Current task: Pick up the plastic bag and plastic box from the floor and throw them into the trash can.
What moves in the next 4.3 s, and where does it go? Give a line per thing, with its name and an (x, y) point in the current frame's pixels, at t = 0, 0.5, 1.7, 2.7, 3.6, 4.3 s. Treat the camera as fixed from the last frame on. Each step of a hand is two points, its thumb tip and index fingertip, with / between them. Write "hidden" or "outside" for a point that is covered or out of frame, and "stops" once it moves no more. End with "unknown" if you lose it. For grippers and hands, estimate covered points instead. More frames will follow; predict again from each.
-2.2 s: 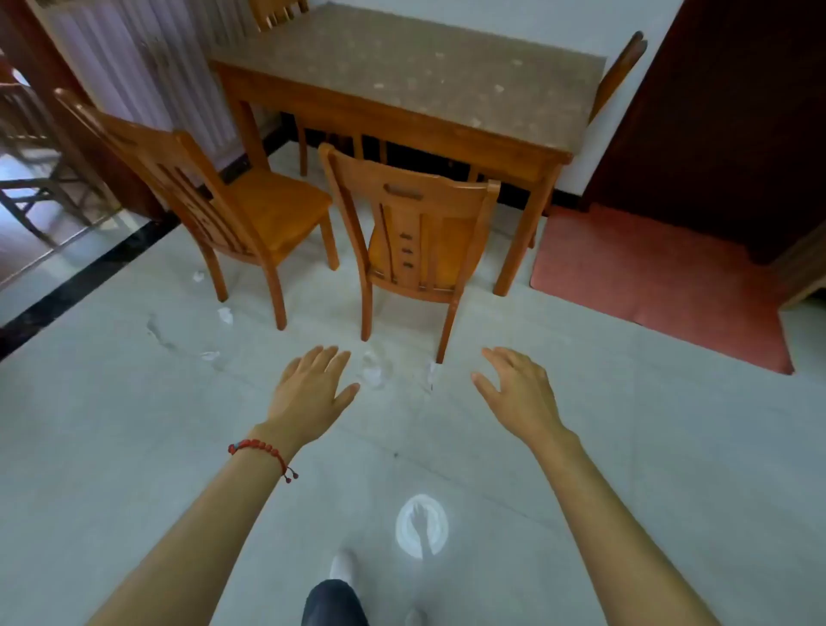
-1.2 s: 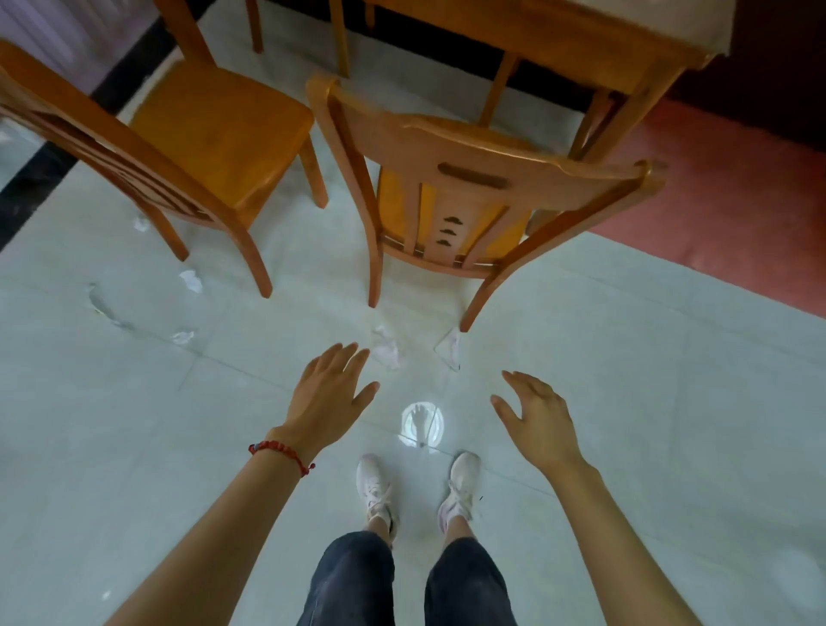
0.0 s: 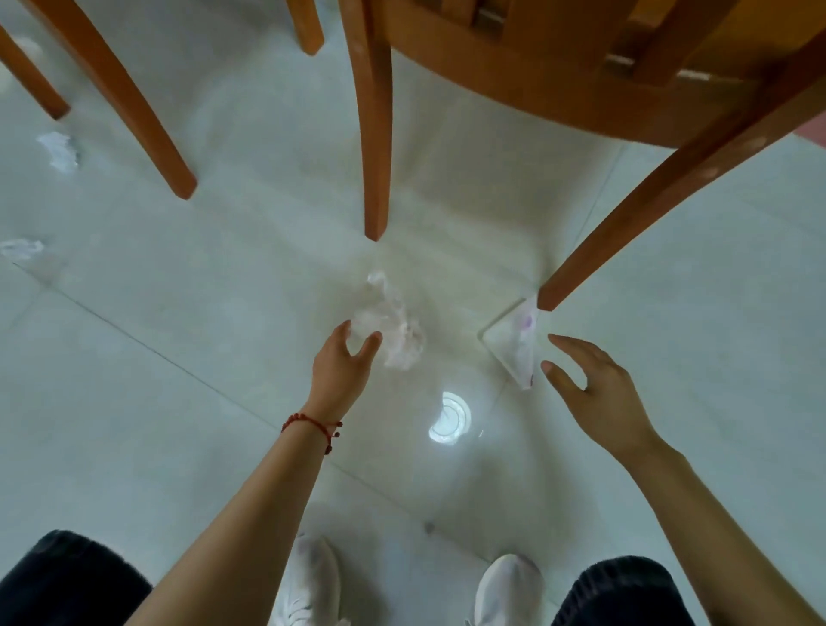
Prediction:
clear crumpled plastic bag: (390, 328) (390, 328) (412, 334) (392, 364) hidden hidden
translucent plastic box: (514, 341) (514, 341) (523, 322) (518, 368) (732, 266) hidden
left hand: (379, 332)/(350, 320) (396, 312)/(386, 332) (414, 332)/(405, 331) (396, 363)/(386, 362) unknown
right hand: (543, 368)/(548, 341) (516, 356)/(519, 333) (504, 340)/(541, 304) (513, 361)/(540, 337) unknown

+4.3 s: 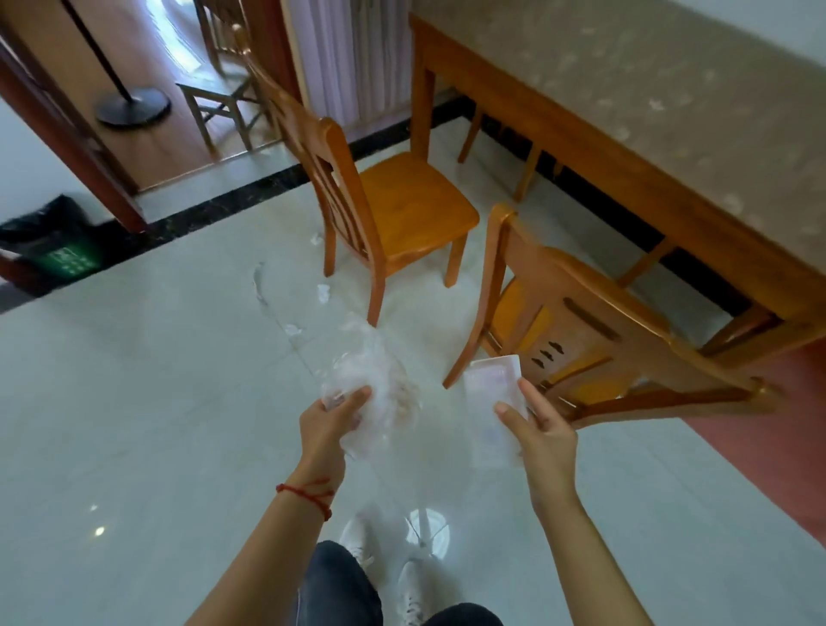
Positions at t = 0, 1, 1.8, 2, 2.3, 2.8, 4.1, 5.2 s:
clear crumpled plastic bag: (370, 391) outside outside outside outside outside outside outside
translucent plastic box: (496, 410) (185, 462) (63, 351) (53, 309) (28, 267) outside (3, 167) (76, 204)
left hand: (368, 390)/(364, 391) outside outside outside outside outside outside outside
right hand: (494, 403)/(515, 379) (95, 493)/(142, 434) outside outside outside outside outside (2, 156)/(21, 157)

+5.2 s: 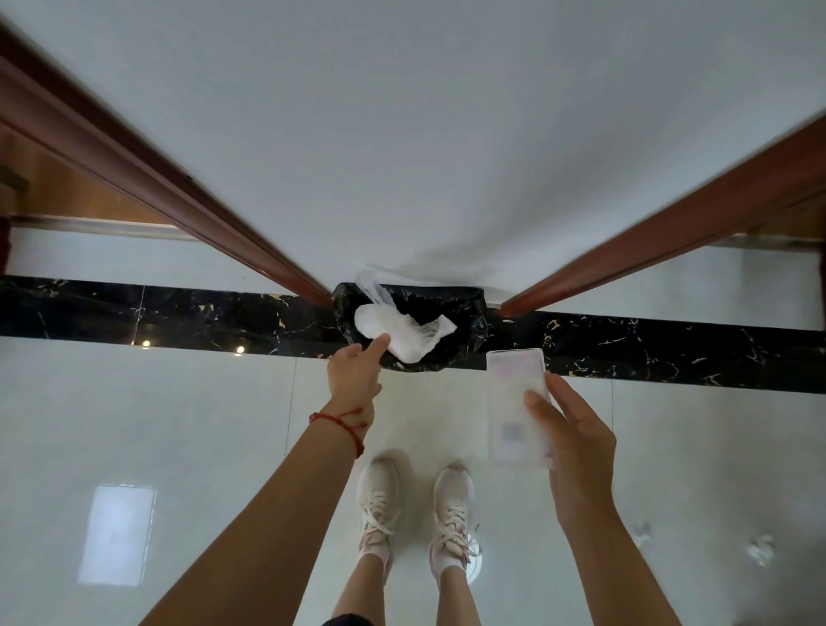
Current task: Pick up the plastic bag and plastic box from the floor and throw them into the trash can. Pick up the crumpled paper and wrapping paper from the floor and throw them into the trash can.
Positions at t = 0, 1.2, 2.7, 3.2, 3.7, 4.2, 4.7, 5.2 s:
translucent plastic box: (518, 407) (405, 328) (405, 328) (405, 328) hidden hidden hidden hidden
left hand: (386, 334)/(372, 345) (351, 377)/(333, 341) unknown
right hand: (525, 393)/(541, 371) (437, 344)/(462, 326) unknown

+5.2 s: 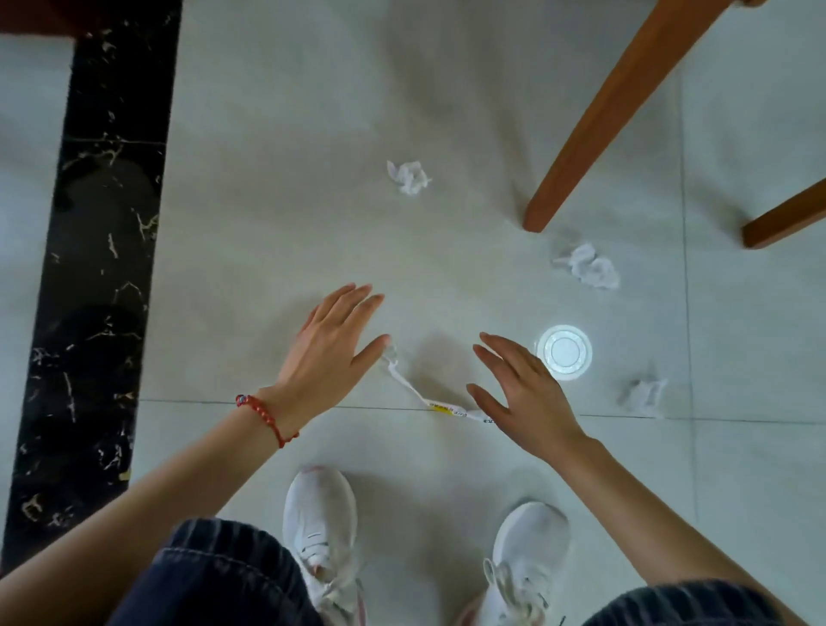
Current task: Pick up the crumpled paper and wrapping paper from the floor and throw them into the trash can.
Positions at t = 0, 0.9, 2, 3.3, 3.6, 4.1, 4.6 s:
long white and yellow wrapper: (436, 404) (450, 389) (513, 280) (514, 313) (520, 295) hidden hidden
crumpled white paper: (409, 177) (409, 177) (416, 185) (405, 294) (382, 293) hidden hidden
left hand: (384, 333)/(377, 293) (389, 342)/(381, 311) (421, 195)/(419, 171) (414, 291)/(415, 281) (400, 290)/(398, 272) unknown
right hand: (472, 384)/(481, 349) (442, 392)/(445, 393) (506, 275)/(499, 281) (503, 297)/(493, 308) (500, 270)/(487, 285) unknown

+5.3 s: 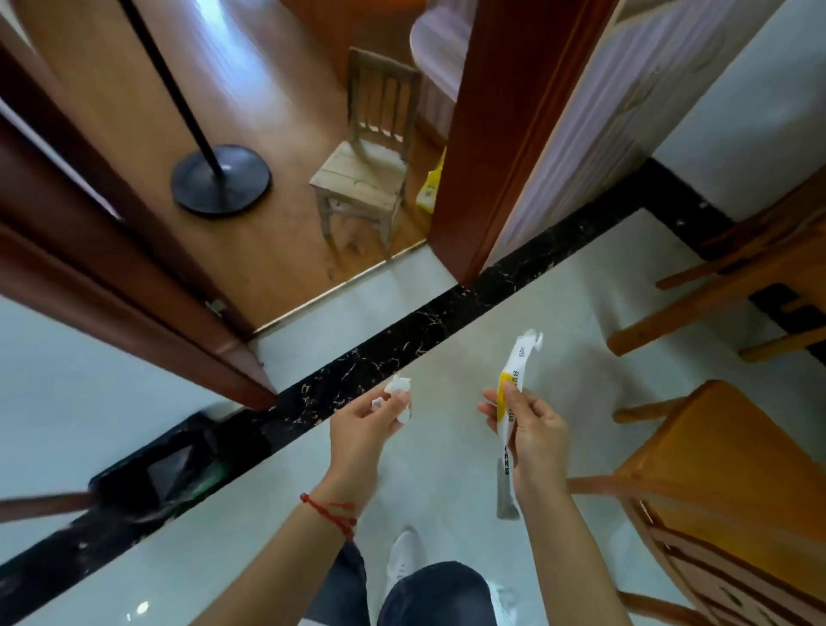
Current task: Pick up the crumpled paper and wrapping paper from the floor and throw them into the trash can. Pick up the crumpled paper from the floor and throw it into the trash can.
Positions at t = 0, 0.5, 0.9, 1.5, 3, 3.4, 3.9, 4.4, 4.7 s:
long white and yellow wrapper: (508, 413) (335, 456) (216, 487) (223, 479) (152, 477) (156, 470) stops
crumpled white paper: (396, 399) (169, 513) outside (52, 514) hidden hidden hidden hidden hidden
left hand: (405, 394)/(399, 382) (175, 501)/(177, 494) outside (56, 505)/(63, 506) (31, 558)/(23, 549) (15, 553)/(4, 537) (32, 531)/(31, 502) (131, 546)/(145, 499) outside/(290, 575)
right hand: (502, 379)/(495, 387) (246, 456)/(244, 464) (76, 492)/(77, 500) (124, 471)/(122, 480) (116, 470)/(137, 473) (91, 500)/(108, 471) (102, 506)/(131, 464) (219, 585)/(268, 547) outside

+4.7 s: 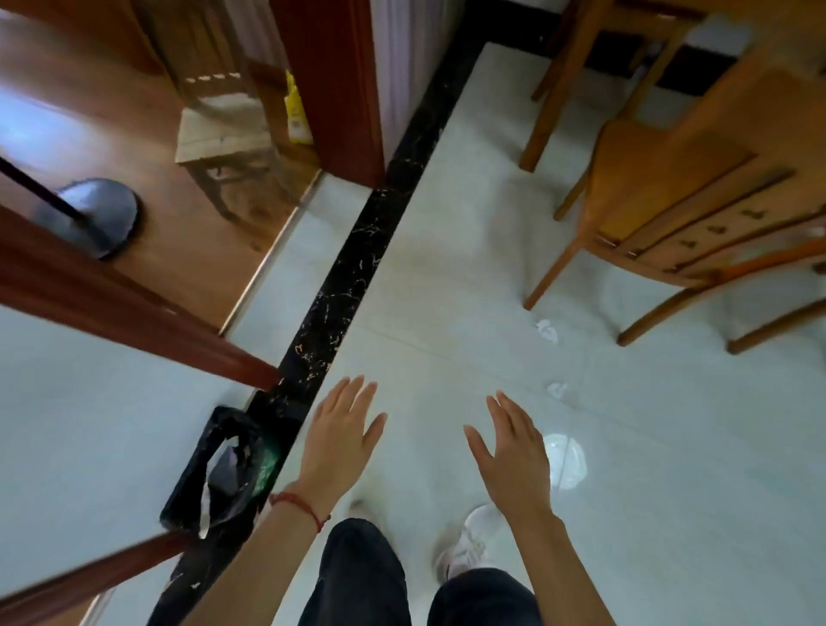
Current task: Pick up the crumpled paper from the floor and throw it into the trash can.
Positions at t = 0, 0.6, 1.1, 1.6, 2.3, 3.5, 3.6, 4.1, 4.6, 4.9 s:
crumpled white paper: (547, 330) (547, 330) (547, 330) (547, 330) (549, 333) (546, 348) (546, 349) (545, 362) (553, 364) (586, 351)
crumpled white paper: (556, 388) (556, 388) (556, 388) (556, 388) (556, 388) (552, 389) (552, 389) (568, 388) (592, 392) (628, 373)
left hand: (385, 412)/(372, 381) (613, 397)/(600, 365) (625, 336)/(621, 314) (580, 342)/(578, 329) (552, 336)/(550, 319) (551, 348)/(553, 347) (551, 349)/(552, 348) (551, 362)/(550, 361) (560, 365)/(560, 363) (593, 351)/(598, 351)
right hand: (467, 426)/(488, 397) (668, 438)/(688, 424) (673, 375)/(689, 370) (611, 376)/(621, 371) (580, 377)/(588, 370) (542, 393)/(552, 381) (548, 394)/(552, 385) (568, 382)/(570, 378) (592, 384)/(595, 380) (628, 365)/(631, 360)

